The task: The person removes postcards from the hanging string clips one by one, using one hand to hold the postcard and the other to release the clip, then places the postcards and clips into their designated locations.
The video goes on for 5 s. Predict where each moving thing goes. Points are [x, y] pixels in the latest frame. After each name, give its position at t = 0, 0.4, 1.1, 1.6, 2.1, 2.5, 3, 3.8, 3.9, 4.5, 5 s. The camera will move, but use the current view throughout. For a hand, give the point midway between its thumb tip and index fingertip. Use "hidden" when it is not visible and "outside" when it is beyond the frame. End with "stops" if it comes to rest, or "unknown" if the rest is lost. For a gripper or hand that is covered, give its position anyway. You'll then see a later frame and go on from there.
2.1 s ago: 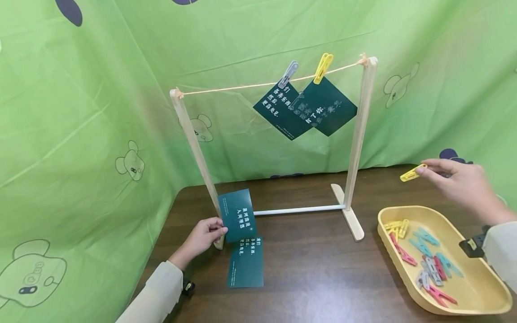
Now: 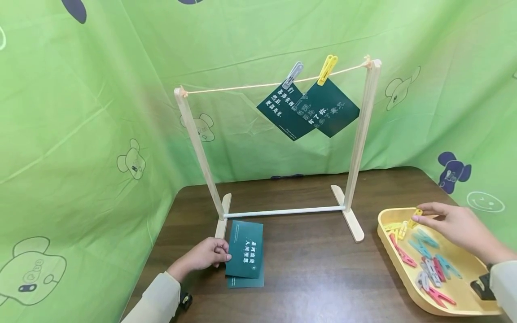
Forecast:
green postcard with two lines of text: [245, 250] [245, 257] [247, 259] stops
yellow clothespin: [414, 218] [413, 225] [407, 229] [407, 228] [406, 228] [405, 229] stops
left hand: [233, 261] [233, 268] [234, 272] [235, 273] [238, 258] [235, 242] [237, 234] [247, 222] [248, 219] [251, 208] [252, 194]
right hand: [423, 214] [421, 219] [419, 224] [419, 226] [418, 228] [418, 226] [412, 221] [398, 206] [395, 202] [383, 186] [367, 171]

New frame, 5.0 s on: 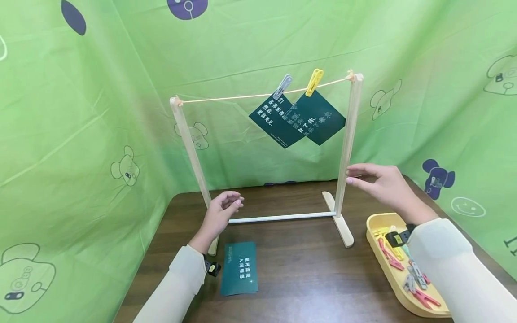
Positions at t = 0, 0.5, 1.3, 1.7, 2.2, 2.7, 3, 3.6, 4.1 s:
left hand: [245, 200] [244, 189] [243, 172] [245, 163] [249, 158] [257, 154] [262, 151] [272, 144] [276, 139]
right hand: [353, 176] [347, 163] [337, 135] [327, 124] [321, 110] [314, 99] [309, 92] [302, 81] [294, 73]

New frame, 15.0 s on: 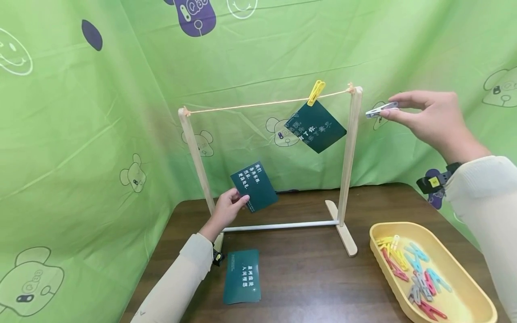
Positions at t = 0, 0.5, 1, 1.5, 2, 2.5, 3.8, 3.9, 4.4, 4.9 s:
green postcard with four lines of text: [254, 187] [249, 193] [248, 196] [245, 205] [241, 210] [239, 215] [239, 252] [239, 253] [240, 265] [238, 270]
grey clothespin: [381, 109] [393, 117] [394, 130] [401, 144] [403, 157] [402, 172] [401, 203] [401, 204] [400, 212] [402, 215]
left hand: [253, 198] [247, 205] [247, 206] [243, 213] [236, 223] [236, 225] [233, 258] [233, 259] [234, 266] [232, 273]
right hand: [393, 106] [405, 114] [406, 127] [412, 142] [415, 157] [413, 171] [411, 203] [411, 204] [411, 211] [413, 213]

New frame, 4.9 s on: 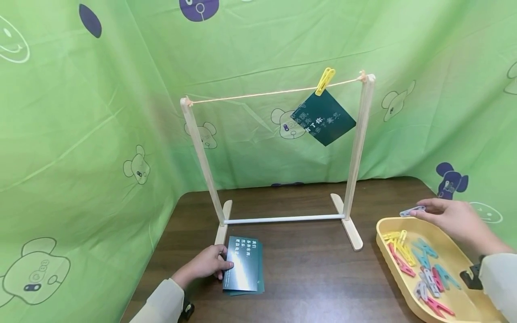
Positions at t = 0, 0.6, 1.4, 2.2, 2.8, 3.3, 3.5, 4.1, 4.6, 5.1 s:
grey clothespin: [412, 212] [413, 224] [416, 239] [415, 246] [415, 251] stops
left hand: [236, 266] [237, 267] [237, 266] [236, 265] [240, 254] [251, 236] [255, 232] [261, 220] [268, 201] [271, 191]
right hand: [423, 210] [421, 223] [422, 239] [420, 247] [426, 239] [423, 218] [419, 213] [414, 191] [405, 169] [391, 125]

